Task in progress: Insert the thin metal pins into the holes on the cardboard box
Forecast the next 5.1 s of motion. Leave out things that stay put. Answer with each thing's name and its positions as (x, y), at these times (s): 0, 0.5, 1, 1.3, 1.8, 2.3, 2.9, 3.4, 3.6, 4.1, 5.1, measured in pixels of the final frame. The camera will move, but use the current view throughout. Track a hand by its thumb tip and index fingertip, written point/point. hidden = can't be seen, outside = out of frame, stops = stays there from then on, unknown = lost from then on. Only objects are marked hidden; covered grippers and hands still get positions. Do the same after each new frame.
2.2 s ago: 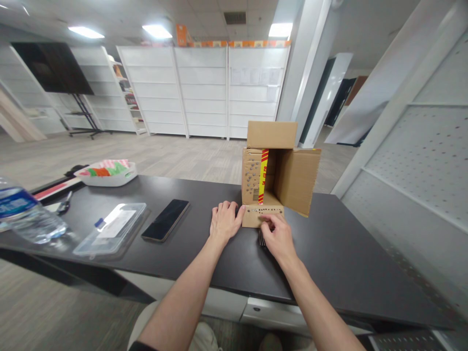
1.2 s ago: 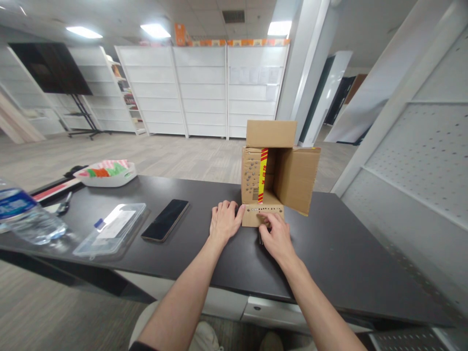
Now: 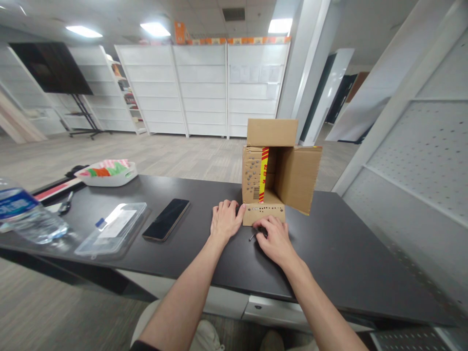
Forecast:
thin metal pin: (253, 236) (250, 239) (267, 216) (266, 211) (262, 210) (261, 210) hidden hidden hidden hidden hidden
thin metal pin: hidden hidden hidden hidden hidden hidden hidden (252, 237) (248, 235) (248, 239) (268, 210)
right hand: (262, 233)/(255, 229) (257, 237)/(252, 239) (264, 217)/(267, 218) (267, 211)/(269, 211) (263, 211)/(264, 208) (263, 211)/(263, 207) (267, 231)/(261, 222) (263, 232)/(258, 225) (260, 235)/(251, 231) (255, 238)/(251, 240) (269, 210)/(273, 211)

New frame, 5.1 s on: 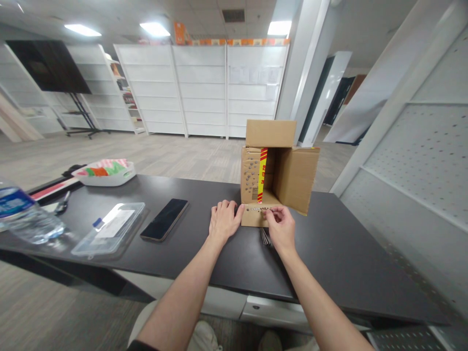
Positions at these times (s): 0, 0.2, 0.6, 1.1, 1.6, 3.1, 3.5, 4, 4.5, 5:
right hand: (267, 210)/(271, 211) (266, 210)/(269, 211) (264, 211)/(267, 210) (269, 208)/(265, 207) (265, 209)/(267, 209) (259, 215)/(255, 210) (267, 215)/(265, 210) (266, 219)/(261, 210) (265, 220)/(261, 210) (268, 225)/(263, 221)

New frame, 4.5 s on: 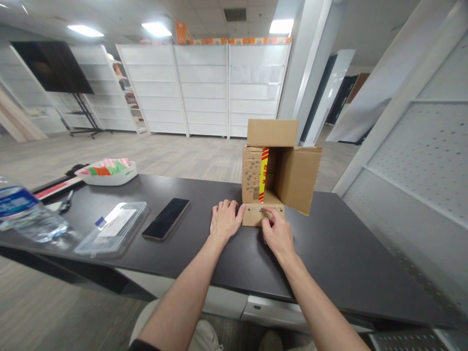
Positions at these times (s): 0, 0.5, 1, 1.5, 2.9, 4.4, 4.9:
thin metal pin: hidden hidden hidden hidden (272, 217) (264, 209) (263, 210)
right hand: (267, 220)/(263, 210) (269, 225)/(264, 221) (266, 232)/(260, 223) (265, 232)/(261, 223) (270, 216)/(273, 218) (269, 208)/(265, 209) (267, 208)/(267, 210)

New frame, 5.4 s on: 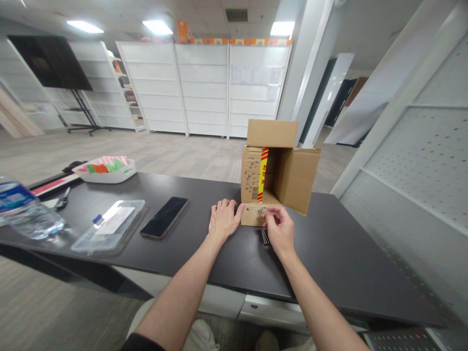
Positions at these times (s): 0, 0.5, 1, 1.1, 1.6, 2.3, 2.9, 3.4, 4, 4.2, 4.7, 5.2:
thin metal pin: hidden hidden hidden hidden hidden hidden hidden hidden (254, 236) (252, 239) (260, 225) (272, 213)
right hand: (267, 212)/(268, 211) (266, 215)/(263, 209) (266, 215)/(263, 207) (266, 216)/(263, 208) (266, 216)/(262, 208) (265, 218)/(262, 209) (265, 229)/(259, 218) (263, 229)/(258, 219) (260, 237)/(252, 237) (259, 236)/(253, 238) (260, 226)/(261, 227) (271, 213)/(274, 214)

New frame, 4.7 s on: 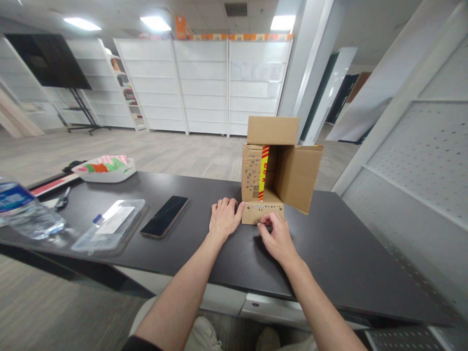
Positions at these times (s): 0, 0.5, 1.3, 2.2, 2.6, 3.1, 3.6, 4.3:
thin metal pin: (261, 223) (273, 211) (272, 207) (268, 207) stops
right hand: (261, 224)/(262, 225) (273, 212)/(276, 212) (276, 207)/(275, 206) (272, 209)/(270, 207) (271, 209)/(268, 207) (270, 208)/(265, 206) (271, 206)/(270, 206) (267, 209)/(266, 210)

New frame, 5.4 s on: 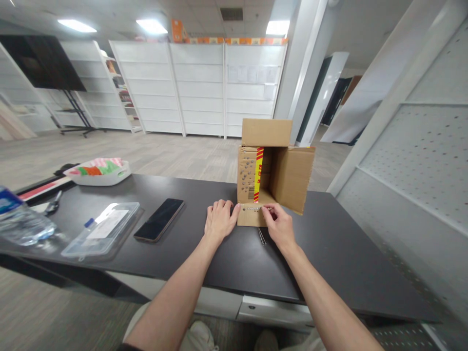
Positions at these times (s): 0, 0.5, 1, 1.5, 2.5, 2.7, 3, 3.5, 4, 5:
thin metal pin: hidden hidden hidden hidden hidden (254, 232) (250, 234) (246, 234) (259, 215) (268, 208)
right hand: (263, 209)/(262, 210) (265, 209)/(264, 210) (265, 212)/(261, 210) (266, 215)/(262, 212) (262, 233)/(255, 228) (261, 235)/(252, 232) (256, 235)/(250, 236) (253, 234)/(248, 236) (261, 219)/(261, 219) (268, 210)/(269, 210)

